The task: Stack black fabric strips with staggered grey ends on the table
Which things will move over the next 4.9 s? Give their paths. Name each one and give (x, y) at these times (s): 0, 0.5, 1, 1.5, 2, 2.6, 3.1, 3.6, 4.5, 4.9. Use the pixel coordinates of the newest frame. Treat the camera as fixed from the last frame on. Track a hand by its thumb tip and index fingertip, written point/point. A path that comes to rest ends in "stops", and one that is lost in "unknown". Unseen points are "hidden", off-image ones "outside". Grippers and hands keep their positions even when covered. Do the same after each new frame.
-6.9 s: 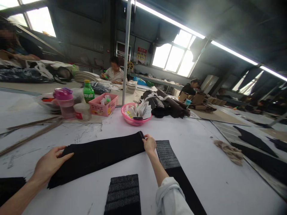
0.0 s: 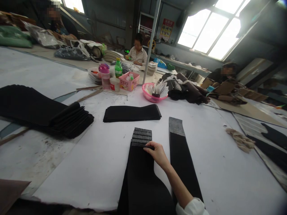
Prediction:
black fabric strip: (144, 186) (142, 180) (140, 173) (140, 166) stops
right hand: (145, 148)/(146, 148) (145, 147)/(146, 148) (147, 146)/(148, 149) (149, 144)/(153, 149) stops

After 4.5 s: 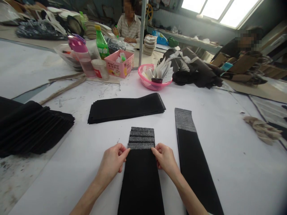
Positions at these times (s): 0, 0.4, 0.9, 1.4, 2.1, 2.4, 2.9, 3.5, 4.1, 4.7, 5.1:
black fabric strip: (141, 185) (141, 185) (142, 186) (141, 190) (141, 196) (141, 195) (141, 194) (141, 194) (141, 195) (141, 193) (141, 193)
left hand: (130, 148)/(126, 155) (131, 149)/(126, 156) (131, 149)/(126, 156) (129, 150)/(128, 150) (132, 155)/(137, 151) (129, 155)/(137, 150) (131, 154)/(136, 151) (131, 149)/(134, 147) (132, 149)/(133, 151) (131, 151)/(133, 151) (130, 152)/(135, 148)
right hand: (153, 148)/(155, 154) (153, 149)/(155, 154) (154, 149)/(156, 154) (154, 149)/(157, 153) (148, 155)/(144, 154) (151, 157)/(148, 155) (140, 148)/(142, 145) (141, 148)/(142, 143) (140, 148)/(142, 149) (140, 148)/(137, 148) (140, 149)/(137, 148)

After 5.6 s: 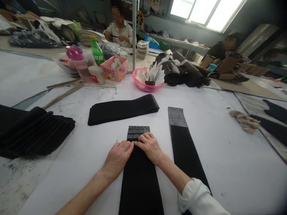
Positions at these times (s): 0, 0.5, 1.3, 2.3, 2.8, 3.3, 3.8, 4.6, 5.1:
left hand: (128, 149)/(133, 143) (128, 149)/(136, 143) (132, 149)/(140, 143) (135, 148)/(144, 143) (138, 148)/(146, 143) (139, 148)/(147, 142) (139, 148)/(147, 142) (141, 148)/(146, 143) (131, 149)/(137, 143)
right hand: (137, 144)/(135, 144) (141, 144)/(139, 144) (147, 143)/(145, 143) (149, 144)/(148, 144) (150, 143)/(149, 144) (154, 143)/(148, 142) (155, 144)/(148, 142) (153, 144)/(146, 140) (152, 146)/(145, 140)

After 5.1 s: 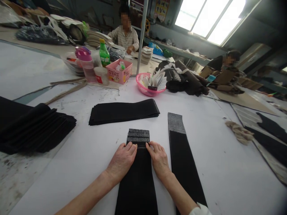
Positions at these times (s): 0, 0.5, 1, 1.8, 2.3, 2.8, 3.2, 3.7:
black fabric strip: (137, 182) (137, 184) (137, 189) (138, 201) outside outside outside outside
left hand: (131, 152)/(137, 146) (121, 153)/(129, 146) (120, 155)/(125, 151) (127, 160)/(128, 152) (135, 173)/(136, 170) (138, 193)/(135, 194) (132, 189)/(127, 191) (133, 191)/(130, 194)
right hand: (151, 151)/(145, 143) (152, 151)/(145, 144) (153, 146)/(148, 143) (143, 156)/(145, 153) (141, 172)/(145, 173) (153, 197)/(159, 200) (160, 195)/(167, 203) (151, 198)/(148, 192)

